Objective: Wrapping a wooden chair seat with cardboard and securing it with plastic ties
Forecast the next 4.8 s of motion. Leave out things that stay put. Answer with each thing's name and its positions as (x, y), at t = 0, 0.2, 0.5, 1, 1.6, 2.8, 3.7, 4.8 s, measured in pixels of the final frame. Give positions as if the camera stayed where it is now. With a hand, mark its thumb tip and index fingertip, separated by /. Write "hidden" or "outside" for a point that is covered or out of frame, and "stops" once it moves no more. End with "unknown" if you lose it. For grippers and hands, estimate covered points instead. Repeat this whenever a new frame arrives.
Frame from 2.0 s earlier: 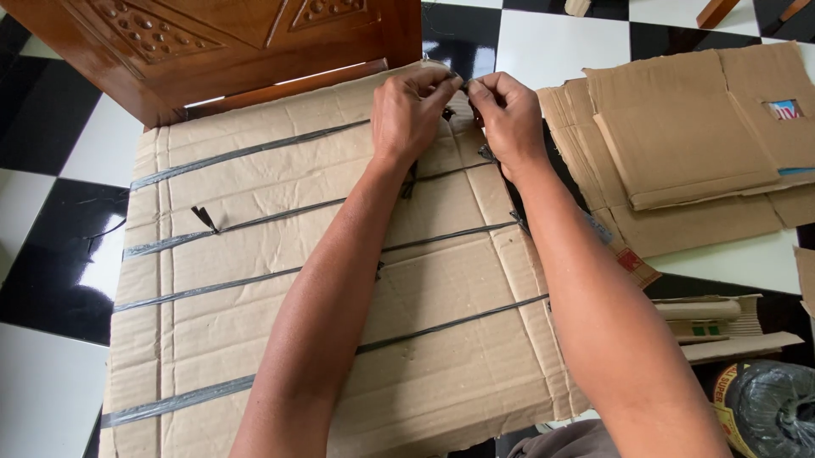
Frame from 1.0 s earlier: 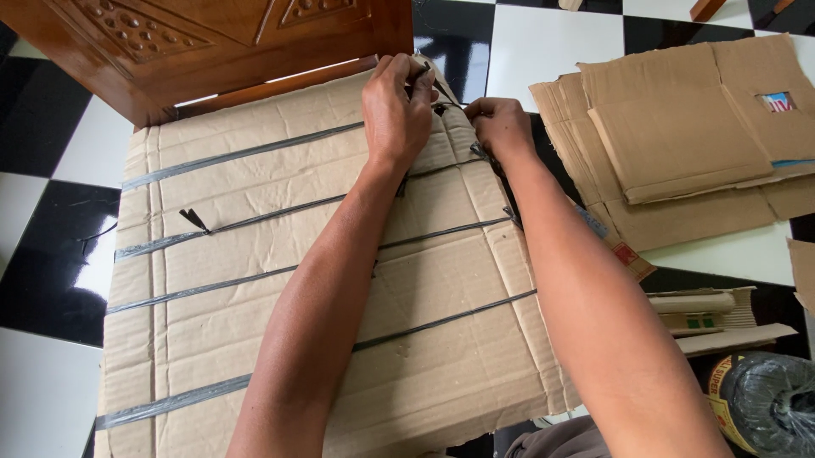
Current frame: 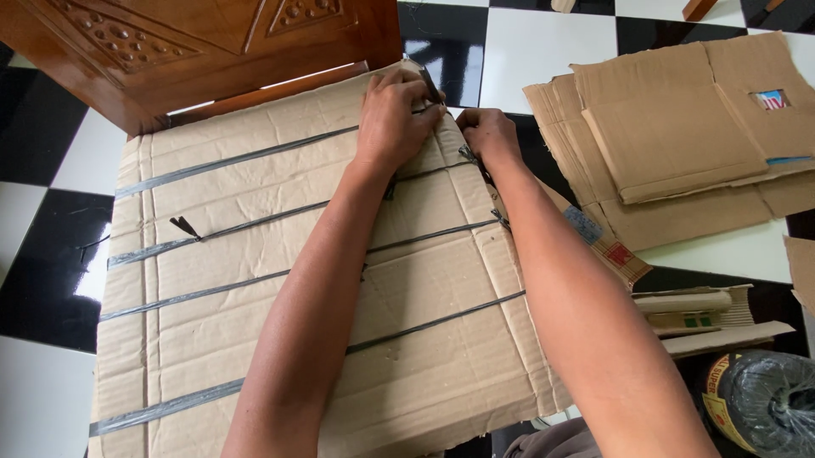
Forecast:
black plastic tie: (443, 107) (447, 104) (463, 108) (462, 109) (469, 102) (464, 104) (451, 105) (454, 104)
left hand: (435, 108)/(431, 103) (443, 105)/(436, 105) (446, 104)/(438, 100) (451, 102)/(440, 99) (457, 103)/(442, 105) (447, 103)/(451, 95) (438, 103)/(434, 110) (442, 106)/(447, 106)
right hand: (473, 135)/(456, 130) (474, 134)/(457, 128) (489, 110)/(479, 100) (477, 94)/(462, 116) (470, 101)/(470, 97) (469, 114)/(468, 110) (458, 95)/(469, 83) (464, 96)/(451, 114)

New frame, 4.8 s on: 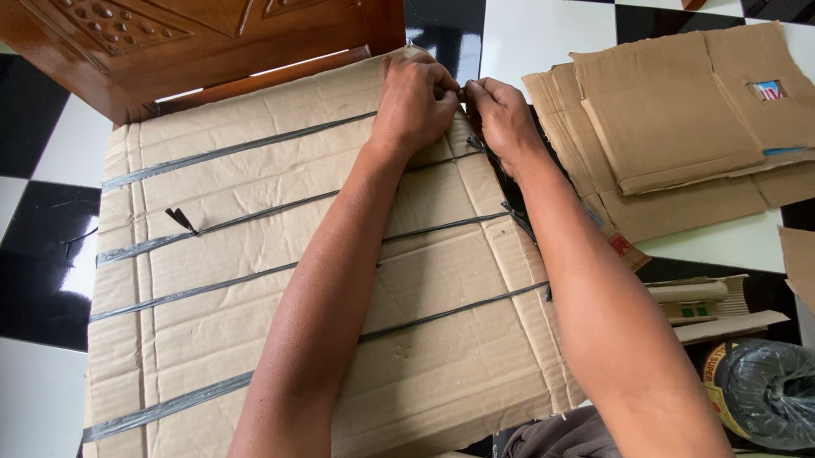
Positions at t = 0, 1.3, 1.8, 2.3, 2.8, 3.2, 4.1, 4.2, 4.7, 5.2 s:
black plastic tie: (461, 93) (459, 102) (462, 103) (467, 102) (463, 103) (462, 101) (463, 100) (466, 116) (466, 137) (465, 161)
left hand: (448, 94)/(453, 94) (430, 86)/(435, 89) (449, 87)/(442, 88) (455, 87)/(452, 88) (453, 87)/(449, 89) (452, 84)/(447, 85) (472, 112)/(481, 104) (489, 136)/(497, 117) (482, 114)/(453, 122) (540, 272)/(527, 263)
right hand: (471, 85)/(457, 103) (470, 101)/(462, 117) (473, 95)/(473, 122) (466, 106)/(474, 123) (469, 107)/(474, 119) (464, 106)/(477, 126) (484, 98)/(487, 106) (485, 104)/(490, 98) (502, 118)/(502, 106) (544, 253)/(542, 227)

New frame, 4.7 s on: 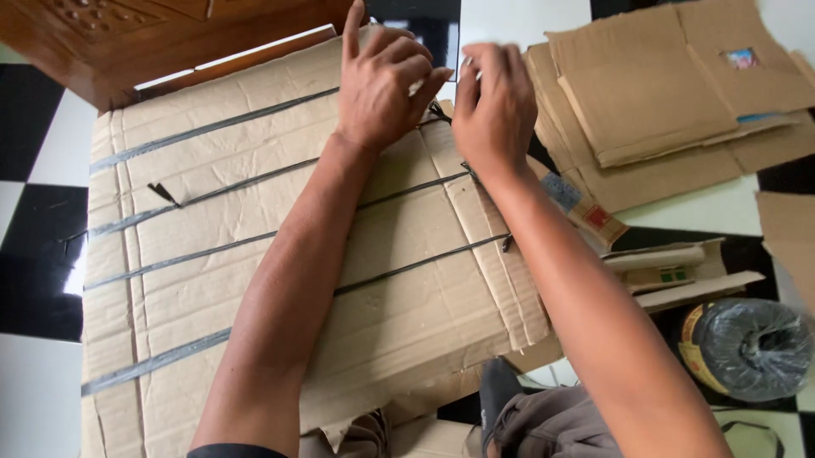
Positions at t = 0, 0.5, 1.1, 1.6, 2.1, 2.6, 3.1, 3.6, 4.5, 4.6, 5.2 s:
black plastic tie: (445, 100) (443, 120) (443, 120) (443, 120) (443, 120) (443, 120) (443, 120) (443, 120) hidden hidden hidden
left hand: (452, 67)/(427, 78) (507, 211)/(496, 204) (497, 332)/(515, 307) (563, 344)/(553, 332) (671, 370)/(656, 357) (752, 385)/(742, 372) (710, 340)/(702, 337) (675, 352)/(667, 349) (668, 376)/(674, 376) (666, 379)/(673, 379) (661, 391)/(665, 389)
right hand: (467, 65)/(467, 53) (514, 198)/(510, 170) (535, 275)/(527, 257) (554, 296)/(549, 277) (681, 325)/(667, 297) (814, 379)/(795, 351) (814, 368)/(796, 348) outside/(800, 365) outside outside outside

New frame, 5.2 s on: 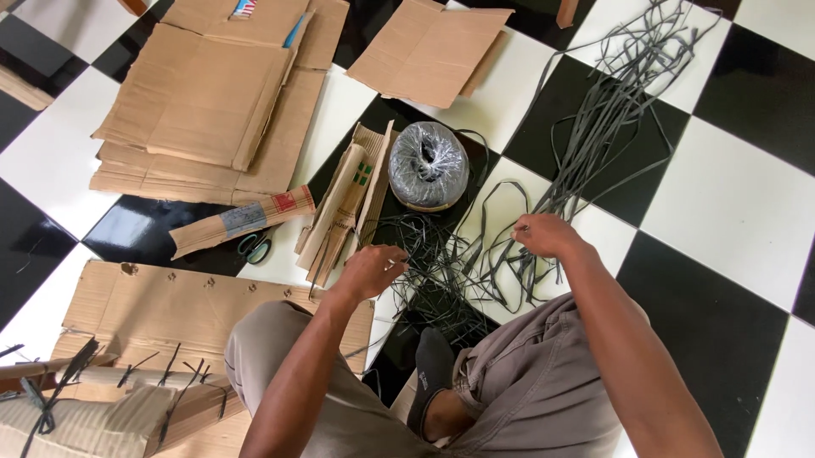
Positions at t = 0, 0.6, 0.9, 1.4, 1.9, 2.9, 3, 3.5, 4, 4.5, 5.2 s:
left hand: (401, 268)/(405, 259) (403, 271)/(404, 263) (417, 277)/(418, 269) (420, 278)/(421, 270) (420, 281)/(422, 274) (506, 323)/(507, 305) (489, 302)/(488, 280) (309, 345)/(310, 332) outside outside outside
right hand: (515, 234)/(518, 233) (451, 308)/(452, 305) (429, 332)/(429, 324) (431, 333)/(432, 324) (431, 332)/(432, 319) (423, 287)/(426, 301) (421, 275)/(420, 291) (357, 255)/(351, 246) (231, 363)/(214, 351) outside outside

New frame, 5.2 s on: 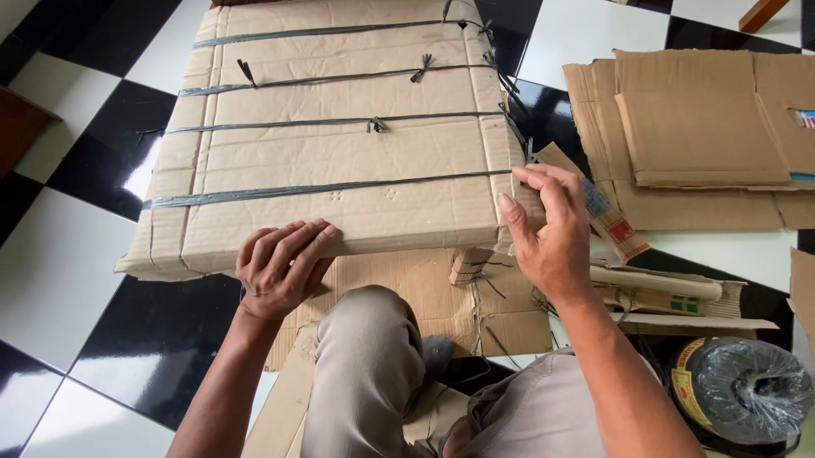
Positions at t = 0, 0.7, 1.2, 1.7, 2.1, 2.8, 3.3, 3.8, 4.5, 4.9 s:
left hand: (334, 244)/(334, 229) (337, 233)/(334, 217) (341, 220)/(334, 209) (339, 214)/(331, 204) (343, 229)/(335, 207) (345, 236)/(341, 211) (337, 229)/(340, 219) (342, 200)/(349, 194) (356, 165)/(344, 142) (480, 205)/(472, 200)
right hand: (501, 195)/(515, 170) (510, 183)/(535, 139) (499, 202)/(532, 148) (492, 217)/(523, 158) (498, 220)/(528, 160) (494, 229)/(520, 167) (490, 225)/(518, 170) (490, 182)/(513, 127) (503, 168)/(528, 108) (561, 204)/(567, 172)

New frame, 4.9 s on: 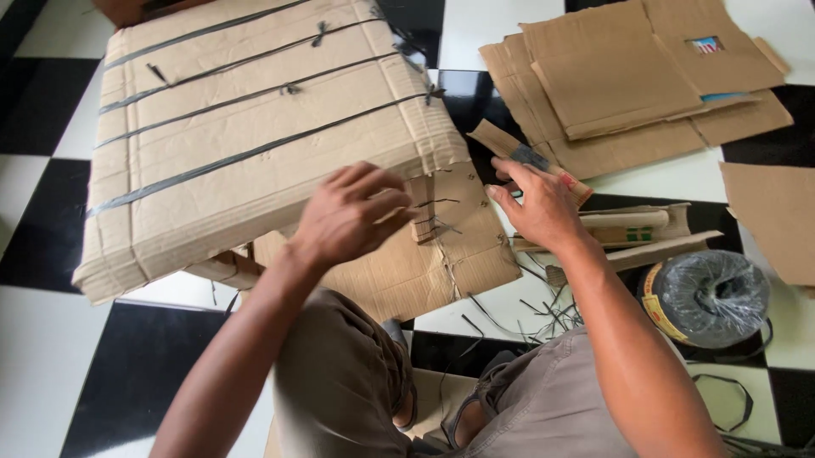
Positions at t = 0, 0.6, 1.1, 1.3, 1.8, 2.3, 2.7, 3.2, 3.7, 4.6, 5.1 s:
folded cardboard sheet with cutout: (634, 62) (634, 62) (634, 62) (634, 62) (708, 71) (727, 57) outside hidden hidden hidden hidden
left hand: (415, 206)/(408, 202) (561, 270)/(562, 253) (523, 313)/(526, 276) (503, 325)/(519, 287) (514, 323)/(516, 288) (507, 320)/(520, 288) (580, 317)/(561, 283) (698, 383)/(635, 279) unknown
right hand: (494, 194)/(493, 165) (623, 241)/(615, 228) (638, 266)/(641, 259) (614, 251)/(622, 251) (603, 202)/(592, 207) (601, 210)/(595, 214) (674, 250)/(669, 252) outside unknown

